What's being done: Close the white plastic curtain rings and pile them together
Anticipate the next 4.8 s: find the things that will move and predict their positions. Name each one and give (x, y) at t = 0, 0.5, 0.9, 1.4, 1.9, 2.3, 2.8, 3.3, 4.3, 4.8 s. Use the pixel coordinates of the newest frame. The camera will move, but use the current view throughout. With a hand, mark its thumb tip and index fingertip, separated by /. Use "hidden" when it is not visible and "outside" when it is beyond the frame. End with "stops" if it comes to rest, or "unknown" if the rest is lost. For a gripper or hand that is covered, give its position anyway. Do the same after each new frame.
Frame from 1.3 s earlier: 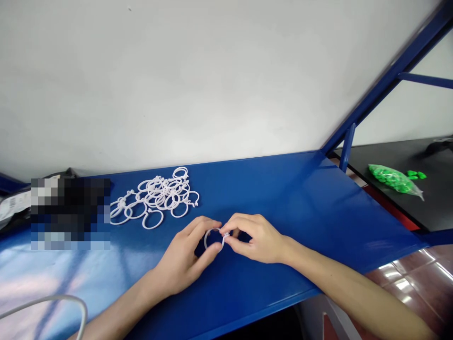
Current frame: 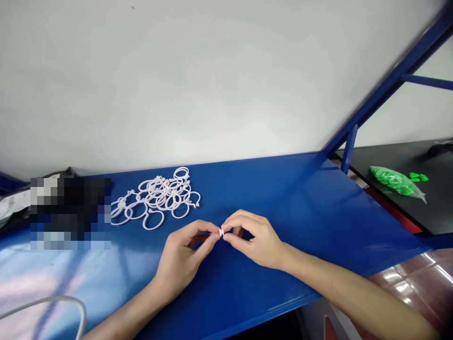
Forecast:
white plastic curtain ring: (222, 232) (222, 241) (236, 206) (283, 180) stops
white plastic curtain ring: hidden hidden hidden (169, 208) (224, 225) (222, 231) (223, 236) (225, 240) (278, 177) (278, 177)
white plastic curtain ring: hidden hidden hidden hidden hidden hidden hidden hidden (203, 208) (223, 230)
left hand: (218, 233)/(220, 234) (219, 243)/(223, 242) (197, 208)/(197, 199) (178, 203)/(176, 208) (218, 230)/(217, 236) (220, 233)/(219, 234) (219, 238)/(223, 238) (221, 240)/(225, 243) (201, 217)/(205, 219) (213, 232)/(217, 231)
right hand: (225, 236)/(222, 234) (226, 243)/(223, 248) (234, 212)/(235, 215) (280, 180)/(277, 180) (225, 231)/(223, 220) (223, 234)/(219, 233) (226, 238)/(219, 242) (225, 240)/(223, 244) (259, 189)/(258, 189) (228, 226)/(233, 236)

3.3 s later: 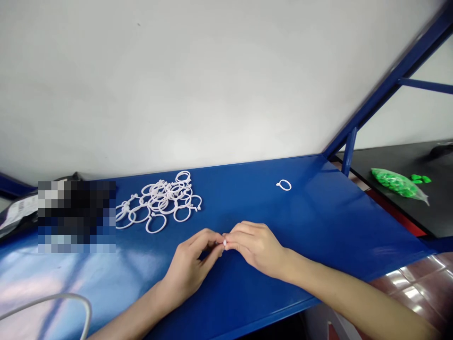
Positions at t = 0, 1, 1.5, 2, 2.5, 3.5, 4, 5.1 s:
white plastic curtain ring: (225, 243) (278, 180) stops
white plastic curtain ring: hidden (204, 211) (223, 233) (223, 234) (223, 239) (243, 201) hidden (293, 179)
white plastic curtain ring: (195, 202) (195, 202) (195, 202) (195, 202) (195, 202) (194, 203) (201, 211) (228, 240)
left hand: (221, 243)/(225, 245) (202, 220)/(206, 222) (214, 235)/(218, 234) (216, 233)/(220, 234) (217, 237)/(221, 237) (198, 210)/(200, 199) (203, 217)/(206, 215) (225, 233)/(224, 234)
right hand: (226, 243)/(224, 247) (259, 192)/(258, 192) (228, 229)/(233, 239) (224, 235)/(225, 228) (225, 236)/(222, 239) (243, 201)/(240, 202) (262, 188)/(260, 185) (226, 231)/(225, 236)

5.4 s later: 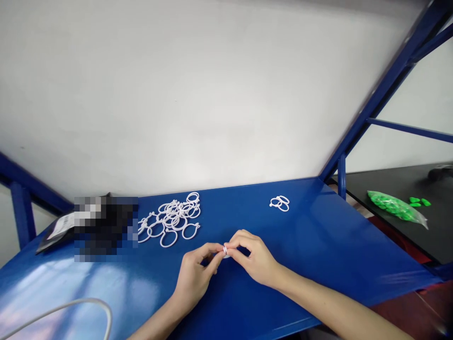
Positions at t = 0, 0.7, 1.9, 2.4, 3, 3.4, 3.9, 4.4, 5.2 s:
white plastic curtain ring: (226, 251) (236, 230) (274, 202) (274, 202) (274, 202) (274, 202) hidden hidden hidden
white plastic curtain ring: (190, 230) hidden (226, 251) (226, 255) (226, 255) (236, 233) (272, 209) hidden hidden
white plastic curtain ring: hidden hidden hidden hidden hidden hidden (177, 223) (224, 246) (226, 245)
left hand: (225, 251)/(225, 251) (212, 236)/(214, 230) (221, 245)/(222, 247) (225, 250)/(224, 252) (224, 255)/(226, 259) (205, 231)/(207, 226) (182, 218)/(185, 215) (221, 245)/(226, 243) (223, 245)/(225, 245)
right hand: (226, 248)/(226, 257) (235, 229)/(234, 230) (227, 246)/(225, 244) (225, 251)/(226, 253) (225, 256)/(226, 260) (235, 233)/(234, 235) (264, 206)/(263, 205) (227, 243)/(227, 244) (227, 244)/(226, 242)

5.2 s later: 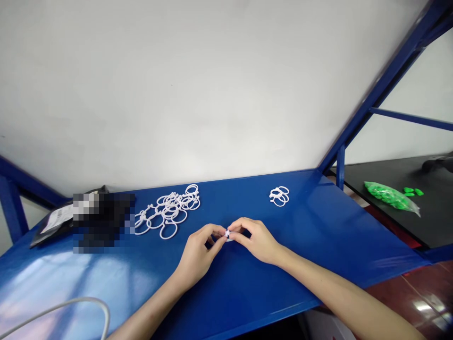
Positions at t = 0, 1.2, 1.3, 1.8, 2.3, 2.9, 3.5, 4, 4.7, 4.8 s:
white plastic curtain ring: (228, 235) (228, 237) (228, 237) (228, 238) (227, 239) (227, 234) (267, 186) stops
left hand: (225, 235)/(227, 235) (225, 241)/(229, 238) (226, 240)/(229, 238) (226, 237)/(228, 240) (224, 240)/(227, 241) (218, 231)/(223, 231) (181, 210)/(182, 202) (178, 211)/(181, 207) (227, 242)/(224, 235) (228, 243)/(224, 238)
right hand: (229, 234)/(227, 232) (229, 237)/(228, 238) (229, 237)/(227, 238) (229, 237)/(226, 239) (227, 239)/(229, 244) (229, 234)/(229, 237) (262, 197)/(259, 197) (242, 222)/(239, 220) (232, 232)/(227, 228) (233, 232)/(228, 230)

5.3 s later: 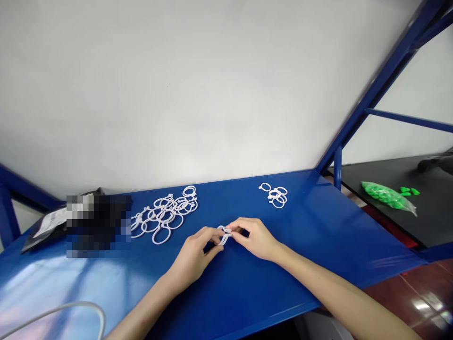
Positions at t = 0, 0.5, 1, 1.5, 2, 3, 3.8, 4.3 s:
white plastic curtain ring: (226, 237) (224, 236) (223, 235) (223, 238) (222, 238) (223, 240) (250, 203) (265, 195)
white plastic curtain ring: (222, 231) (218, 230) (213, 227) (202, 228) (202, 228) (202, 228) (203, 229) (210, 236)
left hand: (219, 246)/(225, 239) (218, 242)/(223, 241) (214, 236)/(218, 236) (225, 245)/(225, 241) (220, 239)/(220, 240) (221, 243)/(223, 244) (211, 231)/(209, 218) (216, 238)/(216, 228)
right hand: (231, 233)/(224, 232) (229, 234)/(226, 234) (230, 236)/(229, 238) (226, 239)/(226, 238) (227, 237)/(224, 235) (225, 242)/(225, 245) (249, 206)/(249, 208) (234, 226)/(233, 224)

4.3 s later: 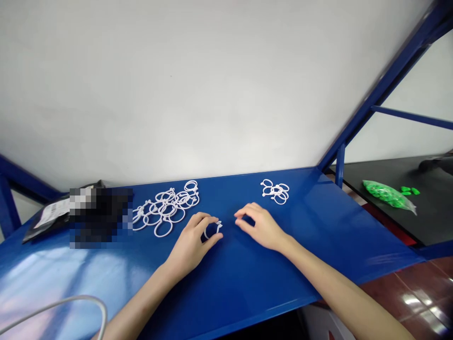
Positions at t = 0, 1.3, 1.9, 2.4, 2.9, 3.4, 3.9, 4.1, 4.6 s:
white plastic curtain ring: (213, 230) (226, 237) (238, 213) (266, 195) hidden hidden hidden hidden hidden
white plastic curtain ring: hidden hidden hidden (178, 207) (226, 225) (226, 230) (228, 236) (228, 238) (263, 194)
left hand: (219, 232)/(219, 222) (224, 236)/(226, 238) (205, 215)/(207, 210) (188, 205)/(190, 207) (223, 237)/(227, 231) (222, 231)/(223, 232) (224, 239)/(226, 240) (227, 240)/(227, 243) (192, 209)/(192, 207)
right hand: (237, 220)/(235, 219) (227, 236)/(229, 239) (235, 215)/(234, 217) (259, 195)/(258, 195) (231, 225)/(230, 222) (230, 231)/(227, 231) (228, 238)/(230, 242) (227, 240)/(229, 244) (261, 195)/(257, 196)

